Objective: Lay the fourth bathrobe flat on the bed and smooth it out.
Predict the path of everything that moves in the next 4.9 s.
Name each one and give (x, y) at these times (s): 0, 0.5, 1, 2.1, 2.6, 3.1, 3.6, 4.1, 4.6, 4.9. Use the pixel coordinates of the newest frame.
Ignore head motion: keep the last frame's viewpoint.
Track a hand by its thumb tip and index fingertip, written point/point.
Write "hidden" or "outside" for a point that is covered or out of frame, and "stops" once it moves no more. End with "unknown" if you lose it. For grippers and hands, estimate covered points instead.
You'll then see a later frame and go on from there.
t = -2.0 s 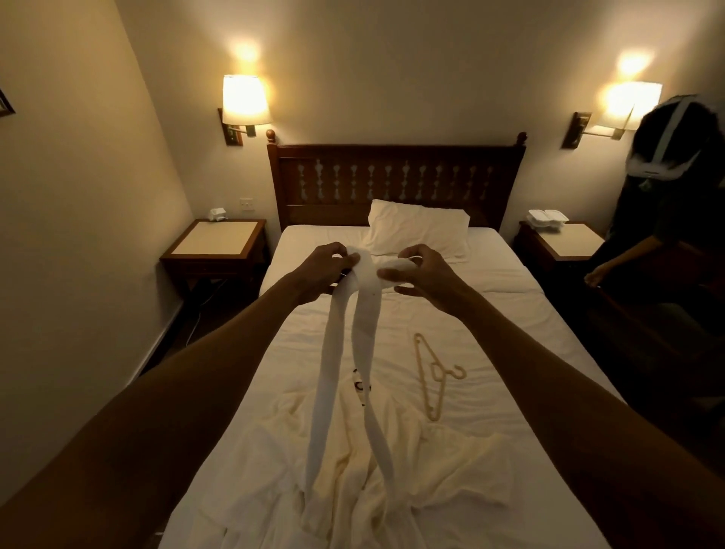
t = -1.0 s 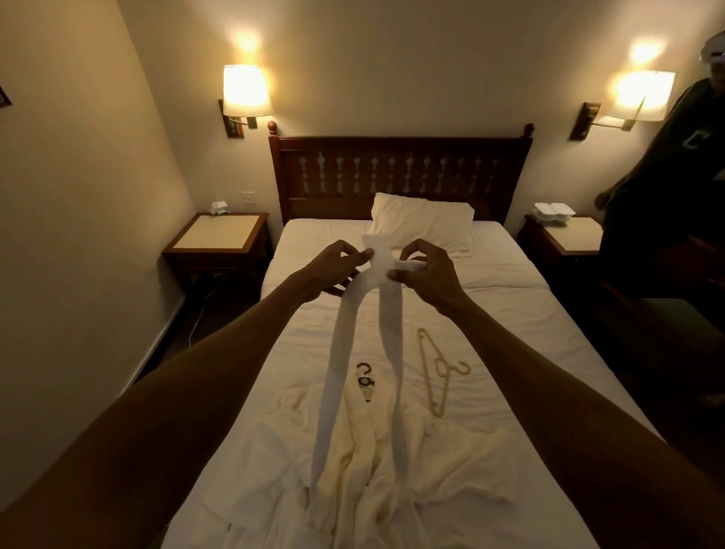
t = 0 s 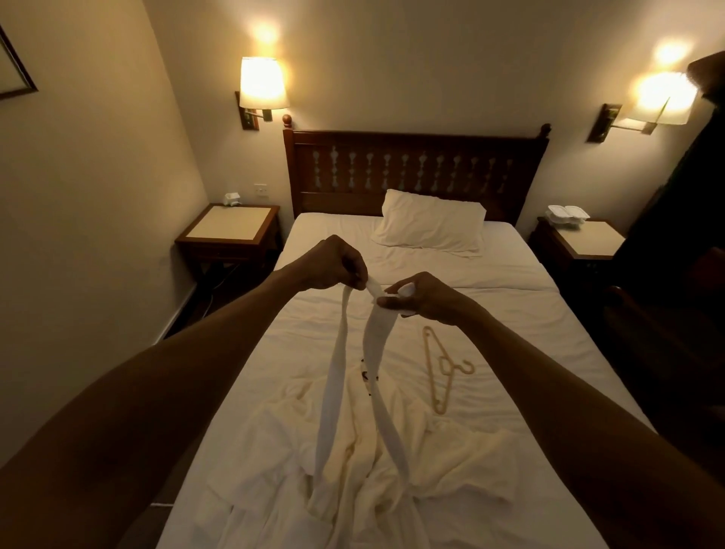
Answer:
white bathrobe with belt: (362, 470) (362, 473) (359, 493) (339, 514) (344, 515) (343, 512) (339, 515) stops
left hand: (358, 284)/(363, 281) (360, 308)/(370, 307) (343, 311)/(348, 312) outside (317, 518)/(310, 506) (249, 493)/(244, 494) (295, 534)/(290, 512) (296, 529)/(288, 516) (277, 522)/(273, 495) (302, 516)/(293, 500)
right hand: (380, 302)/(385, 303) (389, 295)/(389, 308) (413, 318)/(399, 313) outside (357, 537)/(363, 535) (442, 526)/(444, 531) (369, 548)/(376, 524) (373, 542)/(379, 540) (391, 522)/(402, 516) (360, 523)/(380, 514)

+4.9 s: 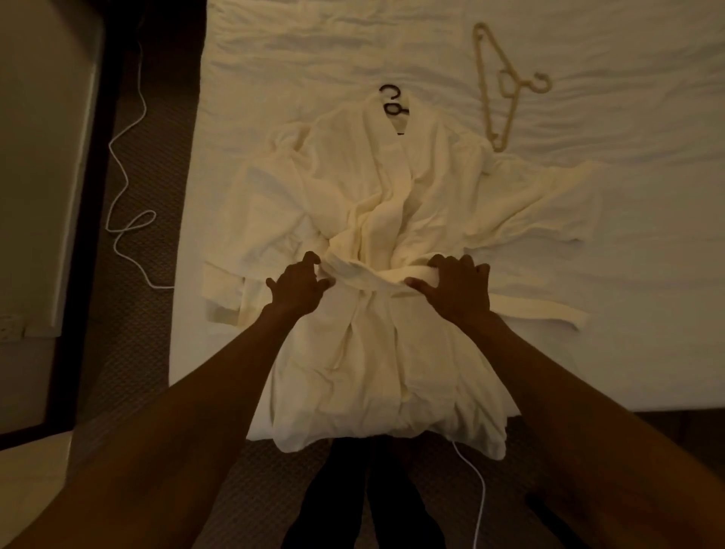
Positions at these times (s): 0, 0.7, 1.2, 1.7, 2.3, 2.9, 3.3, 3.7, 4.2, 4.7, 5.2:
left hand: (332, 279)/(316, 264) (294, 264)/(286, 275) (302, 256)/(280, 272) (316, 241)/(316, 248) (399, 156)/(390, 136) (409, 210)/(405, 179) (386, 193)/(379, 163) (390, 206)/(385, 196) (384, 201)/(383, 202) (361, 190)/(355, 205) (299, 250)/(293, 255)
right hand: (410, 278)/(433, 267) (468, 264)/(477, 270) (461, 268)/(483, 275) (426, 224)/(426, 238) (456, 106)/(452, 126) (432, 155)/(448, 170) (417, 166)/(414, 200) (419, 187)/(415, 211) (425, 181)/(426, 207) (422, 179)/(434, 231) (470, 230)/(503, 263)

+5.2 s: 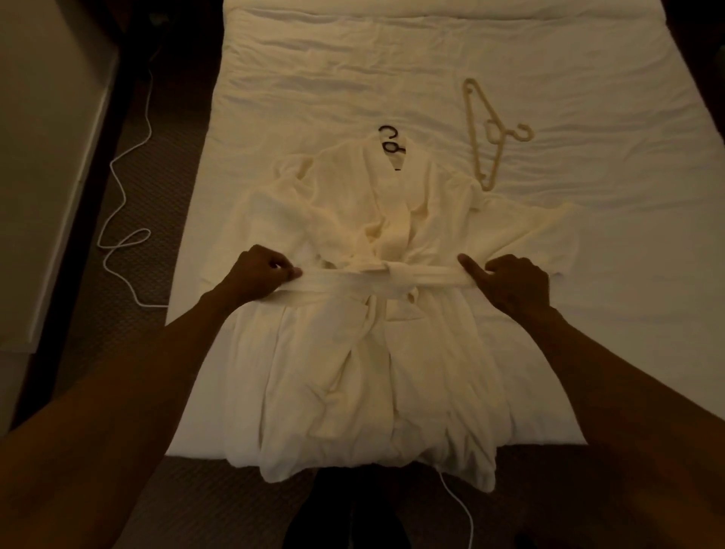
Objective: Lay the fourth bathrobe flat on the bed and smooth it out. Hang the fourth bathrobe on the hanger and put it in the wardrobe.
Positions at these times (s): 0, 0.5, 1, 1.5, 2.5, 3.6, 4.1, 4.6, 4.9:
white bathrobe with belt: (374, 294) (371, 291) (372, 300) (373, 294) (381, 261) (401, 194) (98, 13) hidden hidden
dark red plastic hanger: (391, 146) (391, 146) (391, 146) (391, 146) (391, 146) (390, 44) outside hidden hidden
left hand: (301, 271)/(294, 276) (285, 249)/(294, 259) (259, 295)/(256, 287) (274, 287)/(263, 286) (379, 125)/(378, 121) outside unknown
right hand: (463, 259)/(492, 291) (424, 270)/(440, 279) (427, 291)/(424, 284) (433, 281)/(434, 280) (420, 146)/(430, 143) (436, 58)/(437, 56) outside unknown

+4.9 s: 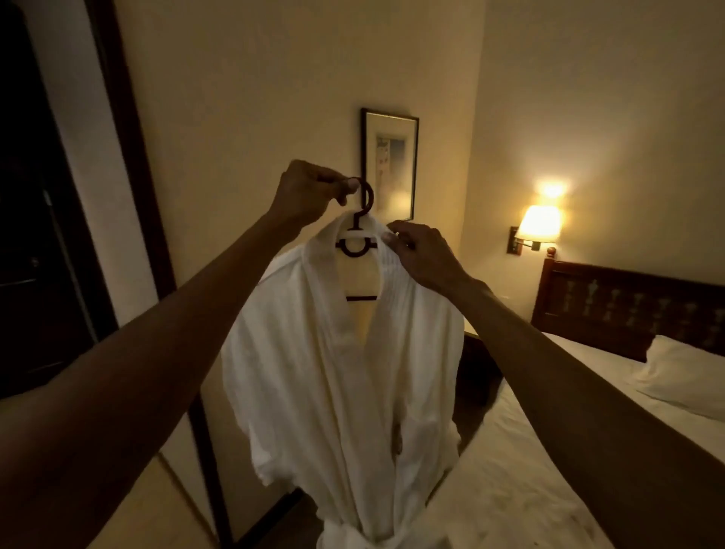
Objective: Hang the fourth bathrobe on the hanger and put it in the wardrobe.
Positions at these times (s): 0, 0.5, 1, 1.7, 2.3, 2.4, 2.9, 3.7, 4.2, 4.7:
white bathrobe with belt: (351, 413) (182, 417) (53, 420) outside (22, 314) (23, 309) (5, 284) outside outside outside
dark red plastic hanger: (356, 243) (152, 238) outside outside outside outside outside outside outside outside
left hand: (355, 183)/(351, 193) (138, 176)/(136, 183) outside outside outside outside outside outside outside outside
right hand: (383, 233)/(381, 244) (181, 238)/(209, 257) (12, 258)/(44, 275) outside outside/(5, 225) outside/(7, 223) outside/(2, 209) outside outside outside

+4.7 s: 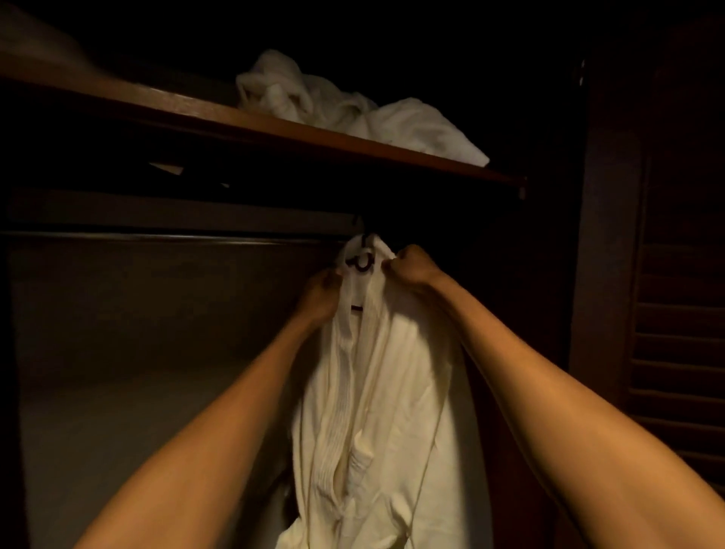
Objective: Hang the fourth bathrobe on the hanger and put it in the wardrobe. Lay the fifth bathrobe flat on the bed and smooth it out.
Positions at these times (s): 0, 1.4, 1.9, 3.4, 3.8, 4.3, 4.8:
white bathrobe with belt: (379, 419) (351, 492) outside hidden hidden hidden hidden
dark red plastic hanger: (362, 260) (346, 261) hidden hidden hidden hidden hidden
left hand: (338, 273)/(342, 276) (286, 347)/(294, 350) outside unknown
right hand: (385, 263)/(392, 264) (346, 315)/(360, 286) outside unknown

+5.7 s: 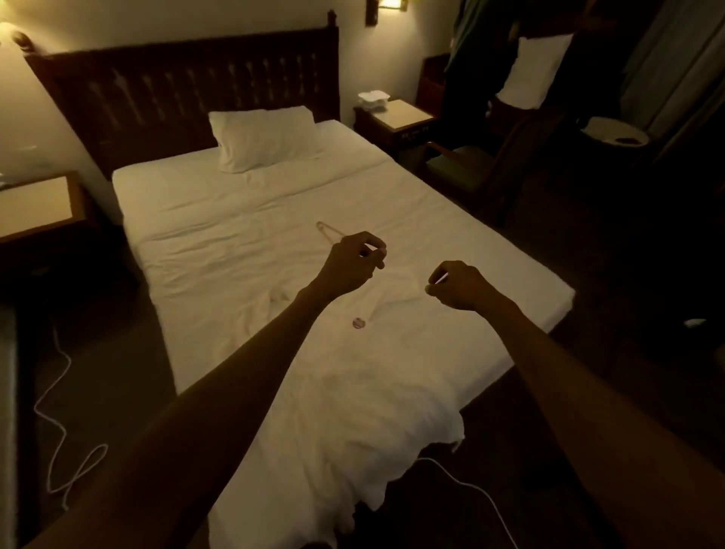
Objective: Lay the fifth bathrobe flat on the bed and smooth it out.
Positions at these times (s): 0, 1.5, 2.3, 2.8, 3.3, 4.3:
beige plastic hanger: (332, 233) (346, 239) (288, 294) (265, 316) (259, 308) (254, 296)
white bathrobe with round logo: (334, 396) (334, 396) (334, 396) (338, 392) (340, 392) (328, 383)
left hand: (382, 250)/(383, 253) (333, 266)/(333, 264) (280, 288)/(279, 290) (271, 310)/(272, 313) (269, 306)/(273, 307) (265, 293)/(268, 292)
right hand: (425, 288)/(432, 283) (356, 260)/(358, 261) (322, 299)/(316, 302) (284, 292)/(280, 293) (277, 293)/(275, 293) (273, 280)/(271, 281)

